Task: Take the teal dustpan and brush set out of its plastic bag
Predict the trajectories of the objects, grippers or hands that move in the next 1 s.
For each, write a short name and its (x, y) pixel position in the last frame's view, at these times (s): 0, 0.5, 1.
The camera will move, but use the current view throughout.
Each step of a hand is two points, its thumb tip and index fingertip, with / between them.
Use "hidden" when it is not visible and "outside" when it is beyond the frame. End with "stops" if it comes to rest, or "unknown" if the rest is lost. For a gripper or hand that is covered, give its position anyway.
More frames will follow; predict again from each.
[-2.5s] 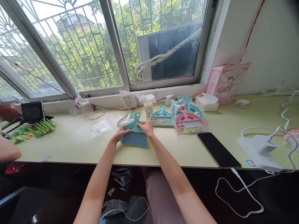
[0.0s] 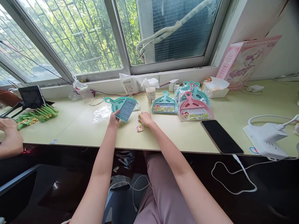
teal dustpan and brush set: (123, 107) (125, 108) (135, 111)
colorful printed label card: (140, 124) (135, 122) (137, 114)
left hand: (120, 109)/(118, 107) (122, 110)/(120, 108) (134, 116)/(132, 109)
right hand: (139, 121)/(138, 116) (137, 118)/(138, 118) (141, 109)/(142, 111)

